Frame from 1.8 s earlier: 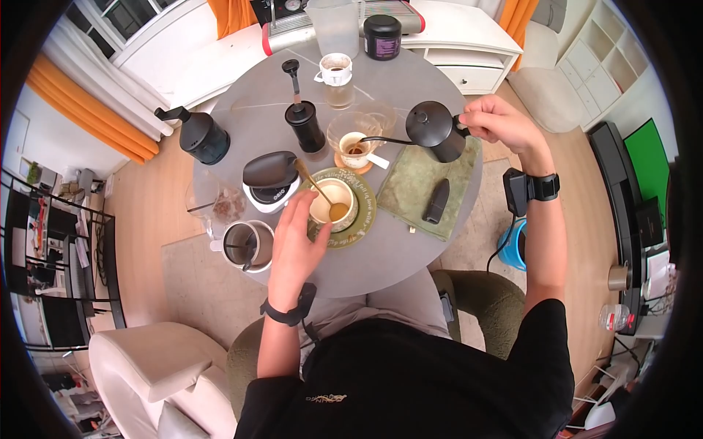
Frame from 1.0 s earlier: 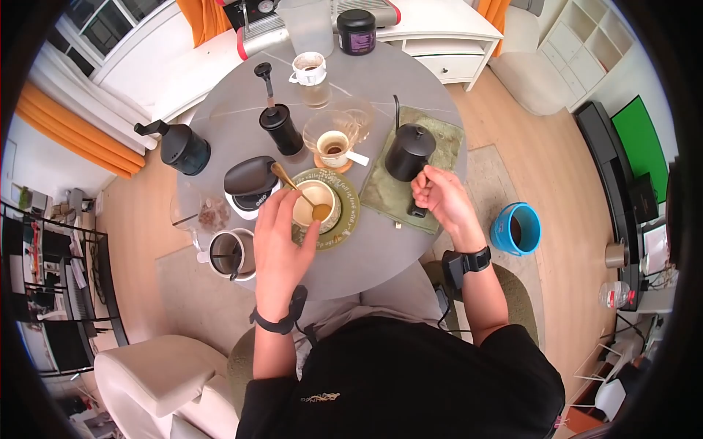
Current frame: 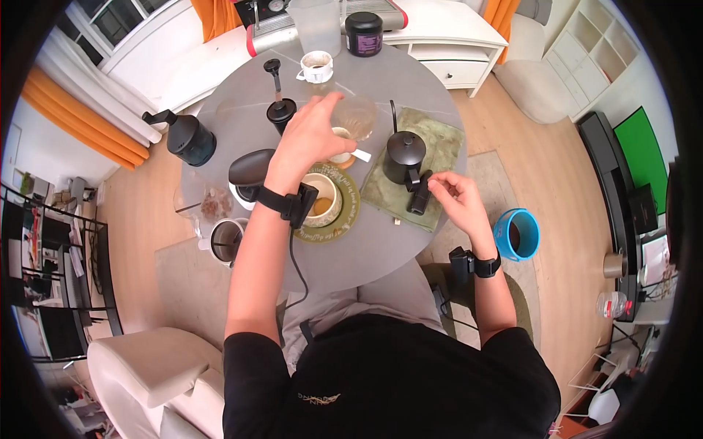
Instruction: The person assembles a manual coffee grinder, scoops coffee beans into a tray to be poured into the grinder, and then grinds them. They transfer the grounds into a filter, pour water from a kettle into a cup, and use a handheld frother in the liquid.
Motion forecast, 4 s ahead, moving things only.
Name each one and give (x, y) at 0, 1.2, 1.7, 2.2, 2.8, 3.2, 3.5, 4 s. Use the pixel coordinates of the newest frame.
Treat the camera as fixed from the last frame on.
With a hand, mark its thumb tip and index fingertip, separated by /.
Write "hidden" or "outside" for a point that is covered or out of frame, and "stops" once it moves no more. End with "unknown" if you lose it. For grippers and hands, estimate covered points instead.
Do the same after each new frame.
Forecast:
small white cup with straight handle: (344, 149) (344, 149) (344, 147) (345, 144) (341, 147) (354, 202) (354, 207) (358, 201)
left hand: (348, 144)/(337, 96) (370, 124)/(357, 84) (363, 139)/(359, 108) (343, 161)/(337, 137) (336, 163)/(330, 135) (352, 218)/(350, 180) (353, 225)/(351, 185) (319, 201)/(302, 168)
right hand: (429, 184)/(428, 184) (429, 196)/(429, 193) (425, 199)/(426, 198) (418, 216)/(421, 218) (388, 215)/(390, 210) (372, 207)/(367, 194) (374, 217)/(370, 213) (383, 209)/(377, 208)

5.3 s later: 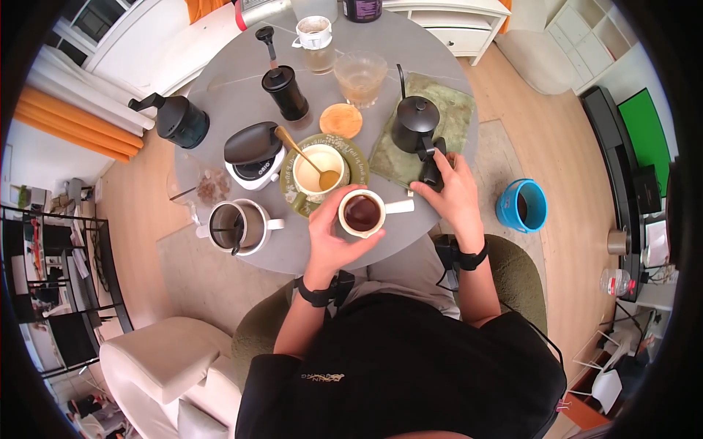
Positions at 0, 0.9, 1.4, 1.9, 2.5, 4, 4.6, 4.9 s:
black handheld milk frother: (433, 164) (474, 164) (514, 195) (491, 180) (463, 174) (447, 197) (439, 195) (436, 194)
left hand: (381, 228)/(360, 187) (378, 221)/(358, 173) (372, 223)/(354, 175) (376, 224)/(359, 179) (376, 224)/(358, 178) (376, 224)/(364, 181) stops
right hand: (420, 181)/(433, 152) (472, 175)/(468, 158) (486, 234)/(518, 179) (513, 204)/(487, 155) (423, 181)/(450, 147) (409, 195)/(453, 170) (397, 191)/(436, 167) (393, 190)/(429, 167)

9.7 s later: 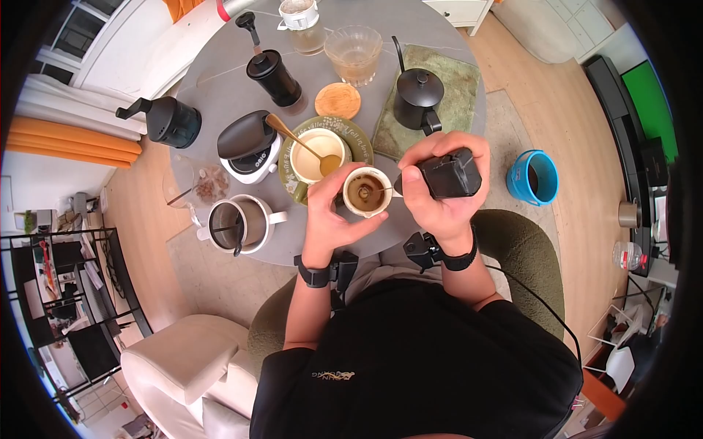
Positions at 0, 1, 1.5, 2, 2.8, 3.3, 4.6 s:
black handheld milk frother: (445, 176) (453, 179) (456, 183) (454, 187) (449, 183) stops
right hand: (399, 174)/(434, 145) (410, 171)/(452, 144) (413, 174)/(455, 148) (410, 179)/(455, 154) (404, 175)/(444, 153) stops

